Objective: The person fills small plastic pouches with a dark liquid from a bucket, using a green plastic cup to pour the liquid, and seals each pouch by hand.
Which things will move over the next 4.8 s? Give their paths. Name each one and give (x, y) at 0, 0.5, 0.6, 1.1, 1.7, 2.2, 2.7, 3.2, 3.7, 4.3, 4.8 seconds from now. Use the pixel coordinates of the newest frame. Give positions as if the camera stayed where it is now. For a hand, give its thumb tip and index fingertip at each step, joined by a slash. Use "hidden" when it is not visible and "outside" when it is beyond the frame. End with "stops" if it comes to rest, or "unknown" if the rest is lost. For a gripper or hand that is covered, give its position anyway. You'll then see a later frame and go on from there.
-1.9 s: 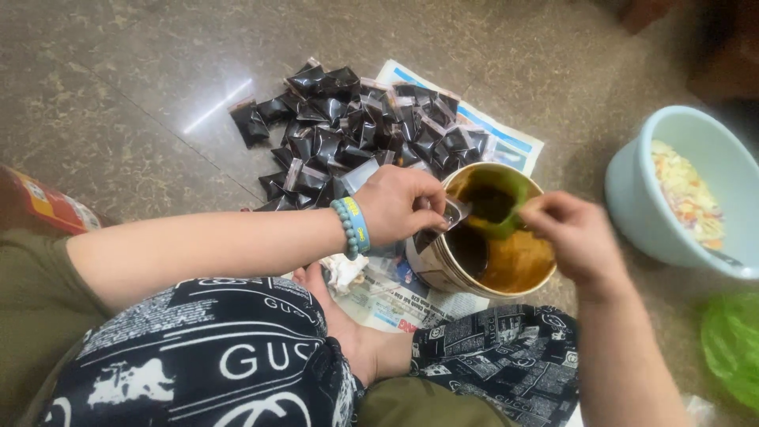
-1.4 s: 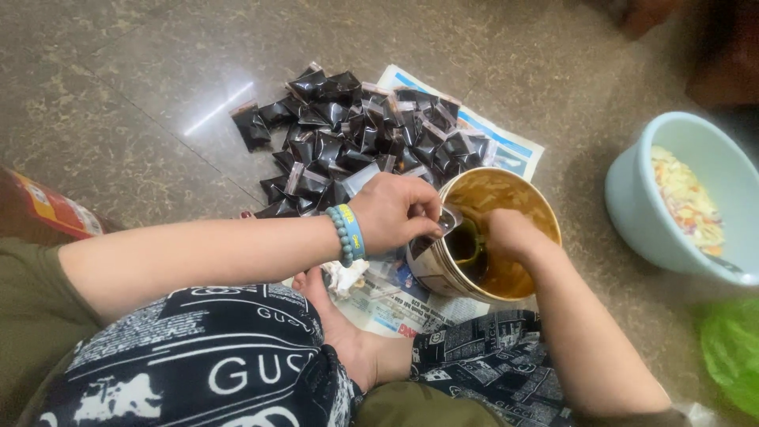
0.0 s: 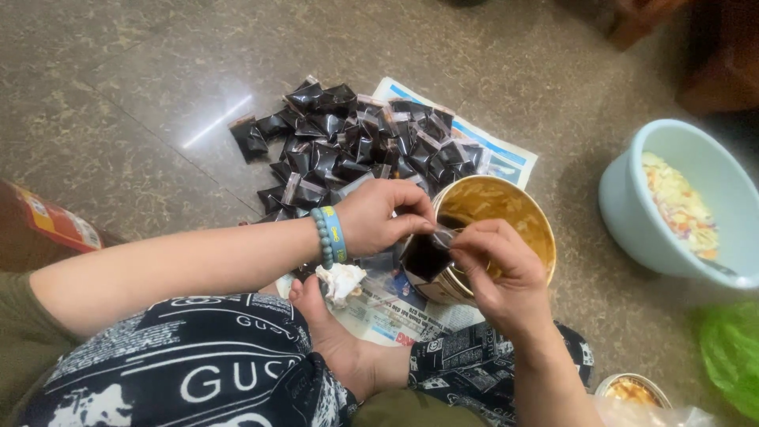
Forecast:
small plastic zip pouch: (427, 253) (422, 245) (420, 244) (423, 246) (422, 253) (421, 256) (397, 268) (403, 271) (424, 250) (408, 250) (406, 245)
left hand: (430, 228)/(430, 226) (428, 225)/(420, 227) (425, 226)/(417, 228) (426, 232)/(417, 233) (422, 245)/(415, 242) (420, 249)/(410, 247) (400, 257)/(391, 259) (399, 261)/(389, 260) (405, 241)/(400, 239) (406, 239)/(400, 239) (399, 228)/(387, 234)
right hand: (452, 248)/(449, 245) (448, 252)/(463, 234) (443, 251)/(458, 229) (437, 249)/(446, 239) (431, 252)/(440, 240) (423, 256)/(433, 243) (405, 273)/(408, 267) (402, 276)/(407, 277) (427, 253)/(437, 237) (413, 254)/(410, 248) (419, 270)/(414, 266)

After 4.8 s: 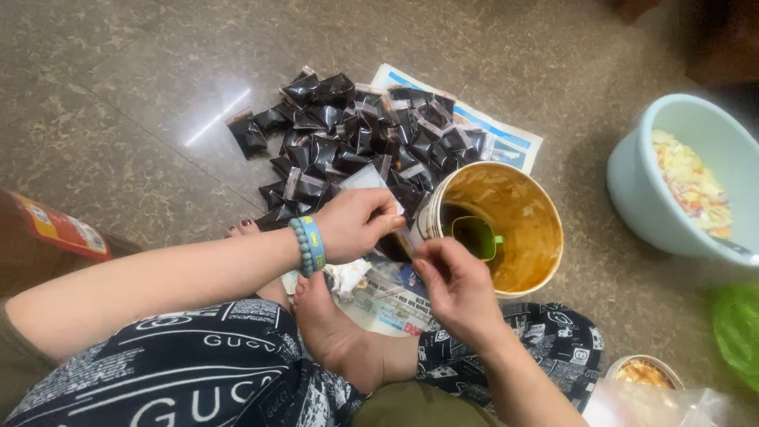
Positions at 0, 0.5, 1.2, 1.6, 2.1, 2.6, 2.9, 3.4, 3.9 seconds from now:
small plastic zip pouch: (396, 243) (397, 235) (400, 233) (401, 231) (382, 217) (388, 267) stops
left hand: (397, 222)/(385, 228) (393, 220)/(378, 225) (392, 218)/(380, 224) (391, 216)/(378, 222) (379, 199)/(374, 203) (375, 214)/(373, 215) (365, 196)/(368, 201) (365, 188)/(365, 192) (370, 200)/(369, 202)
right hand: (418, 265)/(413, 261) (406, 319)/(411, 287) (407, 329)/(410, 311) (407, 326)/(410, 306) (404, 323)/(409, 307) (409, 320)/(412, 305) (408, 317)/(412, 303) (391, 305)/(394, 289) (393, 276)/(396, 268)

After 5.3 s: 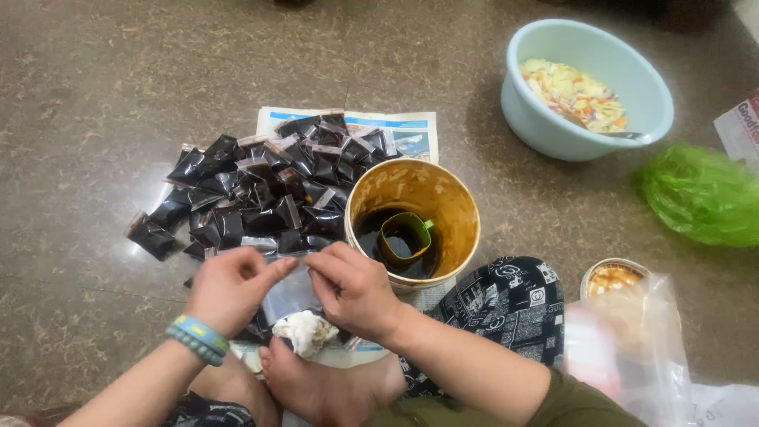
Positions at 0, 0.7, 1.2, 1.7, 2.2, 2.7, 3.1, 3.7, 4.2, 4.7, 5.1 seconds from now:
green plastic cup: (406, 237) (406, 237) (406, 237) (406, 237) (406, 237) (396, 234) (402, 235) (388, 235) (390, 198) (379, 175) (351, 176)
small plastic zip pouch: (288, 288) (287, 305) (297, 294) (303, 271) (323, 275) (311, 278) (312, 276) (311, 279) (290, 295) (327, 249) (325, 250)
left hand: (289, 265)/(261, 292) (299, 290)/(300, 297) (291, 291)/(297, 307) (296, 298)/(298, 300) (312, 295)/(312, 295) (308, 285)/(301, 287) (309, 288)/(301, 288) (310, 284)/(304, 284) (314, 247)/(308, 245) (332, 245)/(320, 245) (325, 256)/(315, 245)
right hand: (316, 274)/(303, 261) (303, 305)/(298, 290) (309, 291)/(307, 290) (314, 284)/(311, 273) (337, 280)/(328, 263) (412, 245)/(422, 229) (426, 230)/(430, 223) (409, 235)/(413, 230) (422, 209)/(424, 199) (413, 191)/(426, 177) (395, 210)/(396, 195)

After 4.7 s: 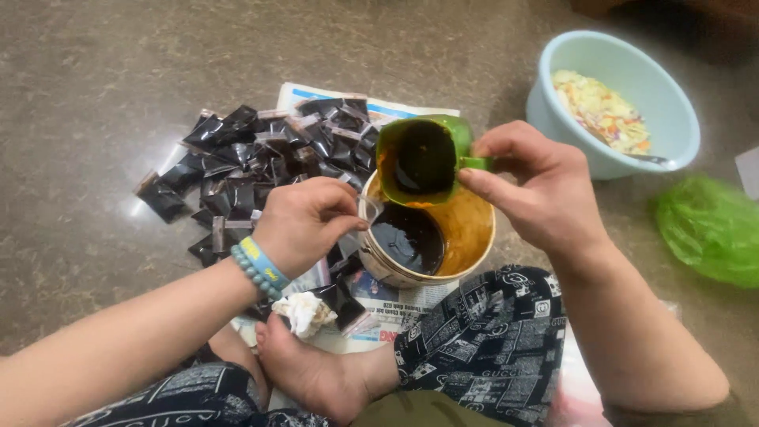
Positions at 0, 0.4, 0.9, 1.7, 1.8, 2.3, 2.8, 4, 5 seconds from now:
green plastic cup: (423, 158) (408, 150) (413, 122) (400, 204) (402, 237) (395, 229) stops
small plastic zip pouch: (359, 225) (359, 226) (353, 240) (337, 233) (341, 235) (330, 251) (331, 259) (340, 271) (333, 247)
left hand: (364, 222)/(354, 220) (358, 232)/(349, 220) (349, 233)/(344, 220) (341, 226)/(330, 224) (342, 229)/(330, 227) (334, 231)/(325, 232) (327, 241)/(326, 233) (341, 259)/(337, 245) (320, 217)/(322, 226)
right hand: (457, 176)/(472, 164) (443, 190)/(449, 174) (443, 191)/(452, 186) (423, 224)/(432, 210) (414, 242)/(418, 228) (334, 261)/(325, 231) (350, 255)/(344, 249) (347, 261)/(346, 234) (360, 248)/(370, 221)

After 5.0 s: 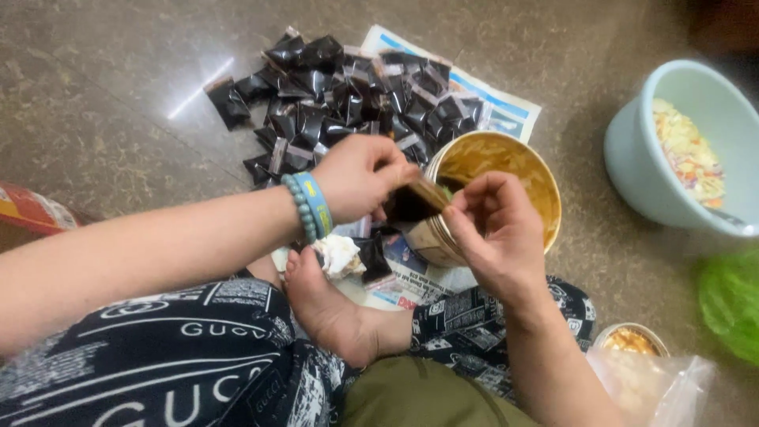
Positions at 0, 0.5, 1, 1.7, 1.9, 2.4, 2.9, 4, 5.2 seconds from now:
green plastic cup: (444, 192) (444, 192) (444, 192) (444, 192) (444, 192) (444, 192) (444, 192) (447, 210) (475, 188)
small plastic zip pouch: hidden hidden (350, 208) (372, 188) (383, 198) (395, 206) (408, 204) (412, 183) (422, 200)
left hand: (409, 168)/(405, 177) (374, 124)/(373, 106) (371, 158)/(370, 152) (376, 185)/(372, 194) (383, 200)/(372, 208) (394, 204)/(384, 222) (394, 196)/(400, 193) (404, 191)/(401, 190) (413, 202)/(406, 196)
right hand: (445, 211)/(465, 187) (369, 247)/(374, 227) (364, 212)/(361, 218) (385, 196)/(395, 160) (386, 213)/(397, 179) (412, 205)/(411, 208) (418, 211)/(416, 191) (435, 211)/(440, 205) (511, 205)/(514, 204)

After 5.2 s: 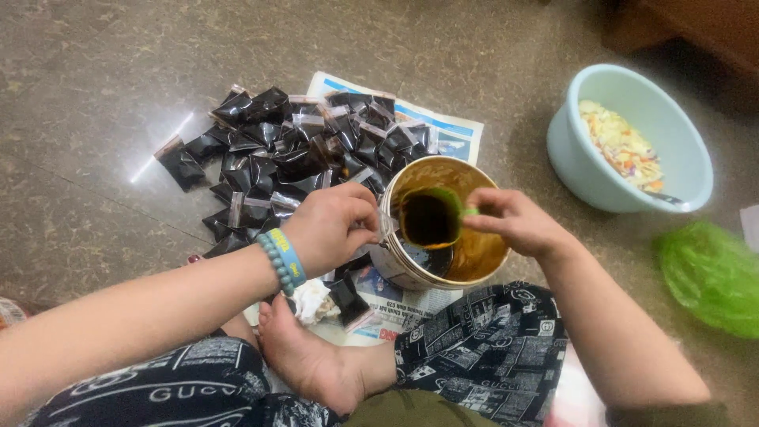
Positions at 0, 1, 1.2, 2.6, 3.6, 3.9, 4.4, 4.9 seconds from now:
green plastic cup: (432, 217) (448, 180) (447, 174) (389, 279) stops
small plastic zip pouch: (382, 237) (383, 255) (380, 249) (368, 256) (374, 256) (375, 261) (375, 270) (373, 272)
left hand: (374, 240)/(366, 236) (385, 242)/(382, 231) (382, 239)/(379, 228) (372, 245)/(366, 246) (370, 240)/(367, 242) (370, 247)/(371, 248) (374, 259)/(378, 259) (373, 255)/(374, 258)
right hand: (466, 228)/(470, 226) (486, 218)/(501, 211) (491, 213)/(507, 209) (369, 268)/(366, 251) (395, 269)/(400, 235) (396, 264)/(399, 241) (386, 265)/(391, 244) (385, 265)/(391, 246)

